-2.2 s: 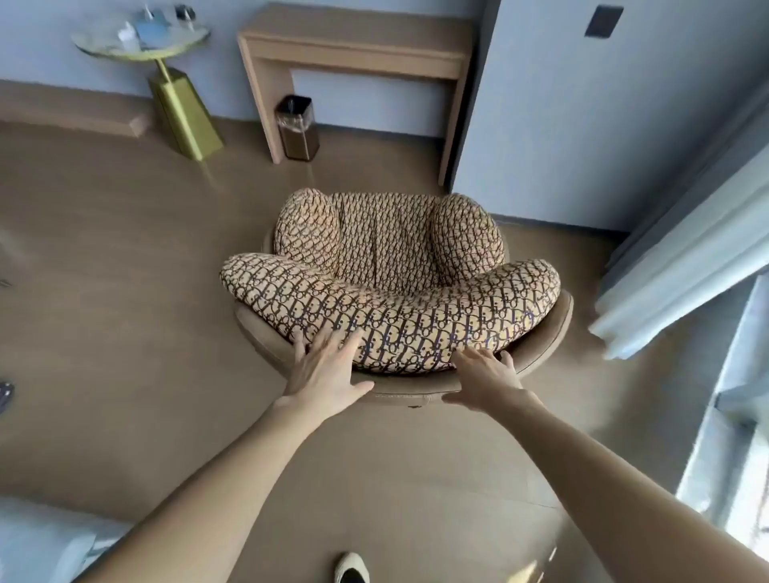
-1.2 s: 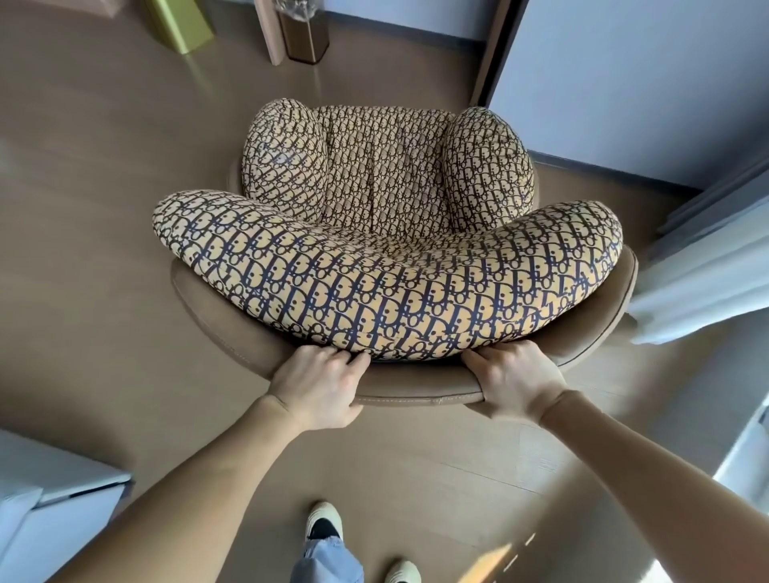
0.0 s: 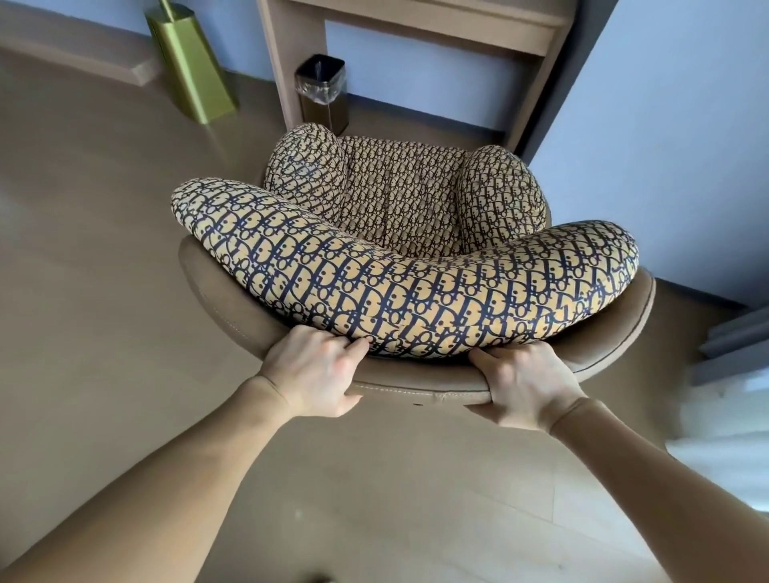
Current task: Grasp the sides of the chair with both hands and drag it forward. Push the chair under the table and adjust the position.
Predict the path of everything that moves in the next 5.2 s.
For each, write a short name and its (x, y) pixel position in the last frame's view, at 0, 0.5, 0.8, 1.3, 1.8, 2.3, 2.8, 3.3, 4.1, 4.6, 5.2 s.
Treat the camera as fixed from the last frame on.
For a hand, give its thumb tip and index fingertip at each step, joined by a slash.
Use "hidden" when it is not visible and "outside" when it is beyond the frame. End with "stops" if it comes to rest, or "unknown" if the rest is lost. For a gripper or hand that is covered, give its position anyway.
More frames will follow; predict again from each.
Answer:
patterned armchair with brown leather shell: (408, 262) (407, 176) (405, 145) (401, 123) (398, 118) (397, 119) (370, 88) (352, 47) (295, 17) (335, 79) (342, 88)
left hand: (348, 399)/(347, 351) (354, 290)/(351, 257) (359, 245)/(354, 217) (365, 201)/(356, 177) (358, 197)/(351, 174) (364, 194)/(356, 171) (322, 167)/(351, 152) (246, 93)/(272, 99) (215, 56)/(242, 56) (270, 73)/(292, 73) (297, 93)/(319, 100)
right hand: (475, 410)/(488, 373) (450, 288)/(464, 266) (441, 243)/(452, 223) (432, 207)/(448, 188) (429, 203)/(447, 184) (426, 201)/(439, 181) (439, 196)/(451, 179) (249, 127)/(269, 115) (238, 57)/(248, 60) (276, 99)/(289, 101) (285, 113)/(306, 115)

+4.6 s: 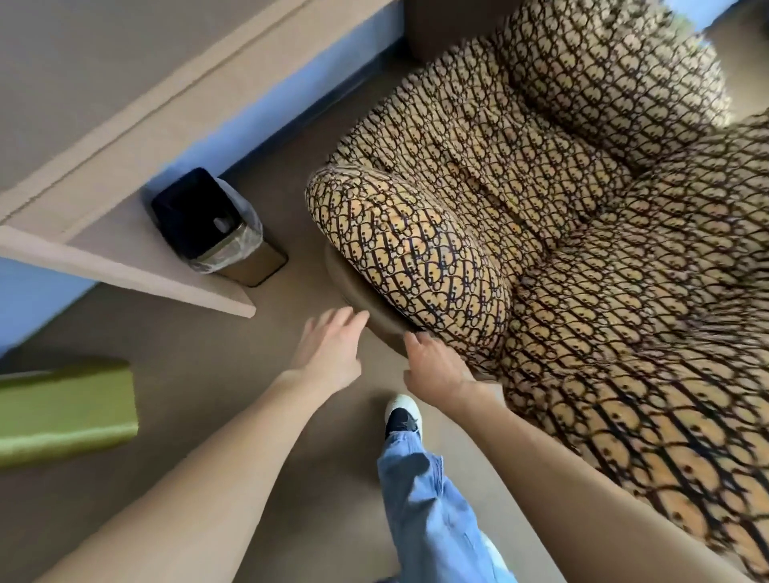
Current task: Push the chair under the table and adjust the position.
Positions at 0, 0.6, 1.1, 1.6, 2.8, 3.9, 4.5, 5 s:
patterned armchair with brown leather shell: (559, 258) (505, 247) (459, 270) (430, 265) (519, 259) outside outside outside
left hand: (354, 355)/(364, 307) (336, 305)/(371, 275) (345, 281)/(357, 269) (318, 280)/(335, 276) (368, 289)/(399, 249) outside outside outside
right hand: (415, 369)/(412, 341) (369, 345)/(397, 314) (385, 319)/(391, 294) (355, 334)/(364, 307) (507, 354)/(541, 307) outside outside outside

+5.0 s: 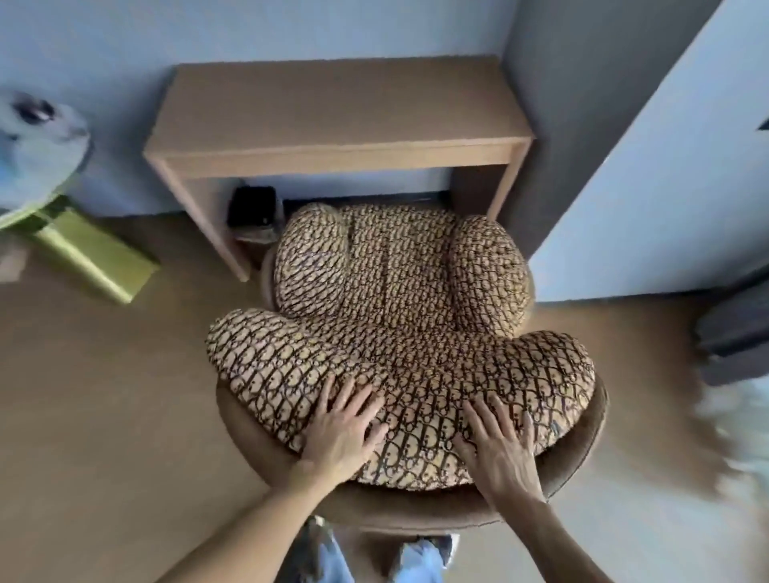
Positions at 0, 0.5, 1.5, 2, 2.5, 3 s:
patterned armchair with brown leather shell: (406, 349) (390, 368) (424, 378) (445, 360) (431, 305) (415, 283)
left hand: (390, 424)/(383, 401) (360, 477)/(349, 423) (395, 487)/(394, 432) (400, 458)/(403, 403) (388, 379)/(393, 333) (384, 351)/(383, 309)
right hand: (457, 434)/(468, 402) (437, 486)/(452, 434) (489, 473)/(493, 422) (497, 438)/(500, 391) (478, 361)/(477, 325) (465, 336)/(464, 301)

